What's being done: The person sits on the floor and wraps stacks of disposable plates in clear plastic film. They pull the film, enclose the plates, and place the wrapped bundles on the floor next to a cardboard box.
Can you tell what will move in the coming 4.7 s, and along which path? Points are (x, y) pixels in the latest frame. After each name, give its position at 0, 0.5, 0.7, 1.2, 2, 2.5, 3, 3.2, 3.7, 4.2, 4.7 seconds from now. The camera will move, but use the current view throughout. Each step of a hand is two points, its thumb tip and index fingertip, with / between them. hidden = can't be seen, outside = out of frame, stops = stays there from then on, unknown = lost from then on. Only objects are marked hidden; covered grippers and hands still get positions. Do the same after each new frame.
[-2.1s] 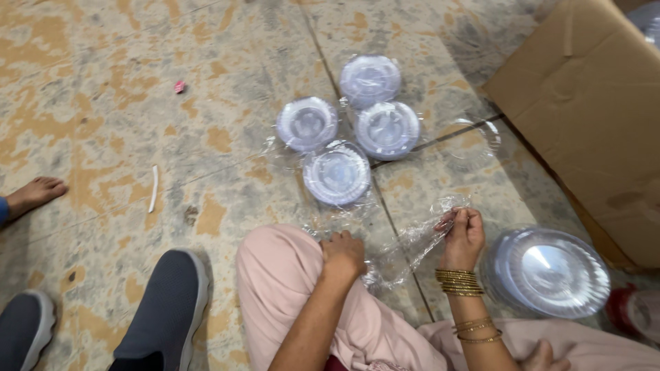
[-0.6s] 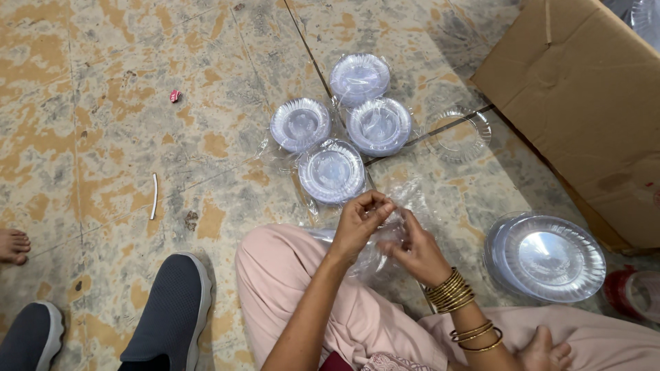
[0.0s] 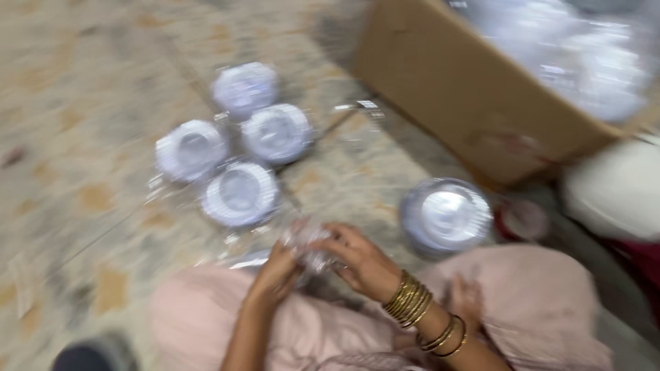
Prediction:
clear plastic bag: (307, 245) (493, 307) (508, 256) (509, 216) (543, 239) outside hidden hidden hidden hidden hidden
small red round container: (521, 221) (521, 221) (521, 221) (521, 221) (548, 243) outside hidden hidden hidden hidden hidden
clear plastic bag: hidden hidden hidden hidden hidden hidden hidden hidden (281, 251) (291, 242) (253, 214)
left hand: (307, 244)/(309, 218) (303, 242)/(305, 221) (292, 238)/(291, 215) (247, 243)/(238, 225) (419, 286)/(431, 297) (433, 303)/(427, 295) (231, 238)/(209, 239) (244, 242)/(232, 248) (260, 250)/(251, 243) (281, 245)/(278, 228) (226, 198)/(231, 194)
right hand: (337, 269)/(321, 245) (499, 334)/(515, 304) (525, 286)/(528, 274) (489, 240)/(496, 234) (553, 282)/(540, 253) outside (468, 277)/(468, 254) (350, 258)/(345, 223) (301, 246)/(303, 243) (312, 222)/(304, 212) (296, 247)/(289, 244)

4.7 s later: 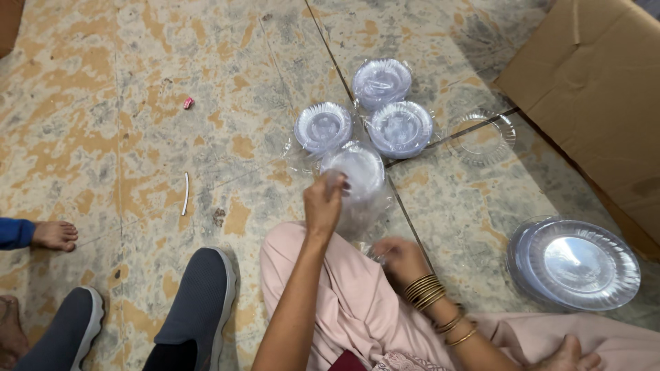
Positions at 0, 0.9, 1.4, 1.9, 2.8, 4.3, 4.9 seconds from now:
clear plastic bag: (359, 201) (457, 215) (464, 199) (484, 218) (454, 252) (434, 242) (445, 240)
left hand: (341, 180)/(345, 177) (409, 288)/(401, 287) (447, 247)/(399, 183) (455, 210)/(446, 226) (463, 218)/(455, 242) (435, 205)/(422, 227) (450, 223)/(445, 231)
right hand: (386, 244)/(380, 239) (517, 204)/(487, 199) (509, 171)/(498, 173) (506, 233)/(489, 197) (473, 239)/(476, 219) (428, 282)/(452, 213) (449, 247)/(465, 202)

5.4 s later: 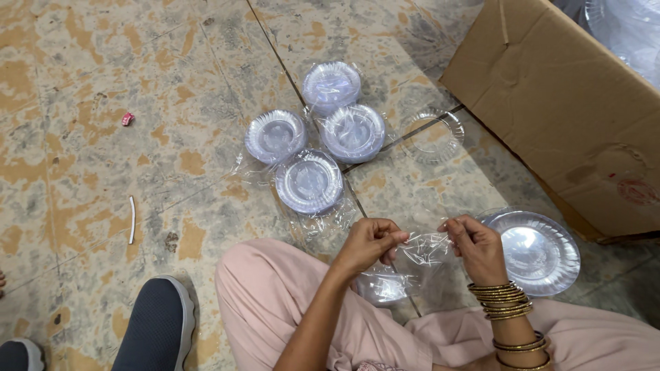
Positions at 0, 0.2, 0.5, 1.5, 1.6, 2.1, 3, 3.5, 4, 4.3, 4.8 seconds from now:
clear plastic bag: (423, 253) (416, 251) (411, 258) (405, 268) (395, 265) (392, 266) (417, 268) (413, 254) (410, 244) (403, 250) (375, 244)
stack of clear plastic plates: (531, 253) (531, 253) (531, 253) (466, 222) (451, 228) (455, 245) (482, 271) (443, 306) (445, 297) (441, 291) (463, 304)
left hand: (413, 236)/(405, 247) (410, 223)/(390, 245) (400, 224)/(385, 234) (409, 209)/(427, 199) (406, 207)/(427, 205) (412, 213)/(431, 212) (410, 234)/(422, 233) (420, 257)/(389, 249) (387, 222)/(393, 221) (412, 253)/(407, 242) (388, 229)/(403, 227)
right hand: (449, 221)/(441, 227) (438, 226)/(448, 208) (422, 240)/(428, 234) (476, 244)/(498, 211) (462, 247)/(478, 215) (465, 263)/(470, 224) (494, 264)/(478, 234) (438, 311)/(426, 265) (443, 299)/(435, 256) (440, 296)/(432, 256) (462, 299)/(450, 252)

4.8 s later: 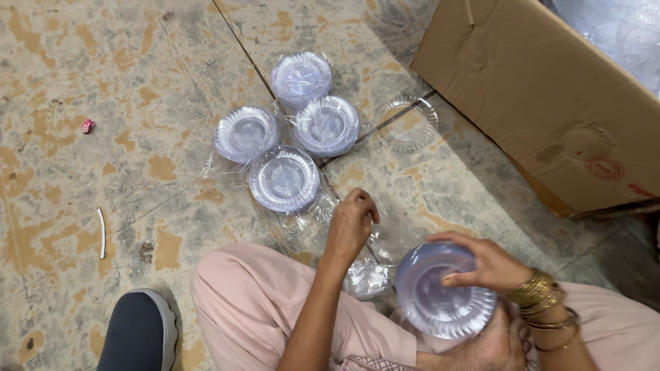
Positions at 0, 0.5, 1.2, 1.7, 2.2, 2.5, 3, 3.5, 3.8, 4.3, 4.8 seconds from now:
clear plastic bag: (356, 237) (352, 228) (362, 194) (359, 203) (361, 205) (379, 191) (390, 189) (400, 189) (417, 172) (433, 166) (419, 181)
stack of clear plastic plates: (444, 290) (443, 236) (423, 261) (449, 278) (424, 284) (427, 269) (428, 264) (435, 251) (440, 240) (446, 231) (440, 249)
left hand: (368, 220)/(383, 218) (400, 236)/(409, 214) (377, 203)/(383, 187) (386, 224)/(403, 212) (403, 248)/(424, 236) (389, 229)/(392, 211) (405, 216)/(397, 218) (385, 221)/(384, 215) (404, 230)/(406, 223) (398, 224)/(392, 216) (393, 210)/(382, 223)
right hand: (444, 285)/(430, 239) (449, 235)/(468, 204) (423, 260)/(423, 214) (448, 258)/(436, 231) (421, 267)/(418, 225) (429, 253)/(426, 232) (431, 247)/(428, 232) (444, 236)/(447, 218) (452, 228)/(461, 208) (461, 218)/(458, 205) (449, 231)/(442, 220)

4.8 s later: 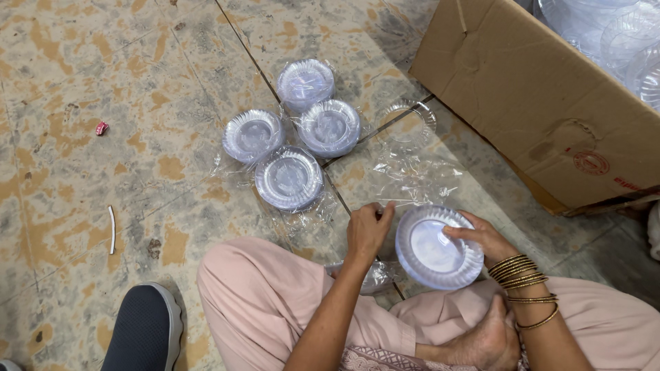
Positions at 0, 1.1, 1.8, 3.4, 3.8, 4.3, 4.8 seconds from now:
clear plastic bag: (418, 180) (416, 188) (413, 208) (410, 201) (411, 202) (400, 207) (385, 183)
stack of clear plastic plates: (439, 247) (445, 226) (424, 210) (410, 202) (411, 202) (400, 207) (384, 183)
left hand: (393, 208)/(382, 221) (398, 247)/(399, 243) (438, 257)/(433, 259) (425, 247)/(409, 237) (430, 246)/(414, 233) (433, 251)/(419, 235) (416, 251)/(407, 231)
right hand: (447, 230)/(441, 219) (461, 216)/(461, 205) (446, 217)/(464, 204) (428, 215)/(424, 216) (420, 219)/(421, 207) (419, 240)/(409, 232) (418, 234)/(408, 215)

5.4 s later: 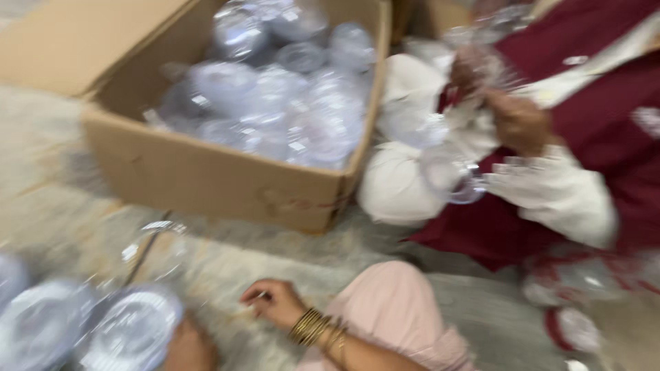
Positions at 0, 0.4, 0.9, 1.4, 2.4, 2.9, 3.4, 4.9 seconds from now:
clear plastic bag: (134, 332) (134, 320) (100, 329) stops
stack of clear plastic plates: (134, 332) (130, 319) (97, 329) stops
thin bunch of clear plastic plates: hidden hidden hidden hidden hidden (235, 95) hidden (220, 276)
left hand: (207, 324)/(195, 301) (191, 319)/(178, 307) (206, 332)/(179, 321) (239, 364)/(213, 342) (237, 323)/(217, 318) (231, 316)/(220, 315) (234, 312)/(227, 311) outside/(170, 308)
right hand: (252, 301)/(246, 300) (267, 292)/(257, 290) (256, 299)/(248, 300) (257, 311)/(247, 314) (223, 129)/(221, 131) (234, 110)/(224, 66) unknown

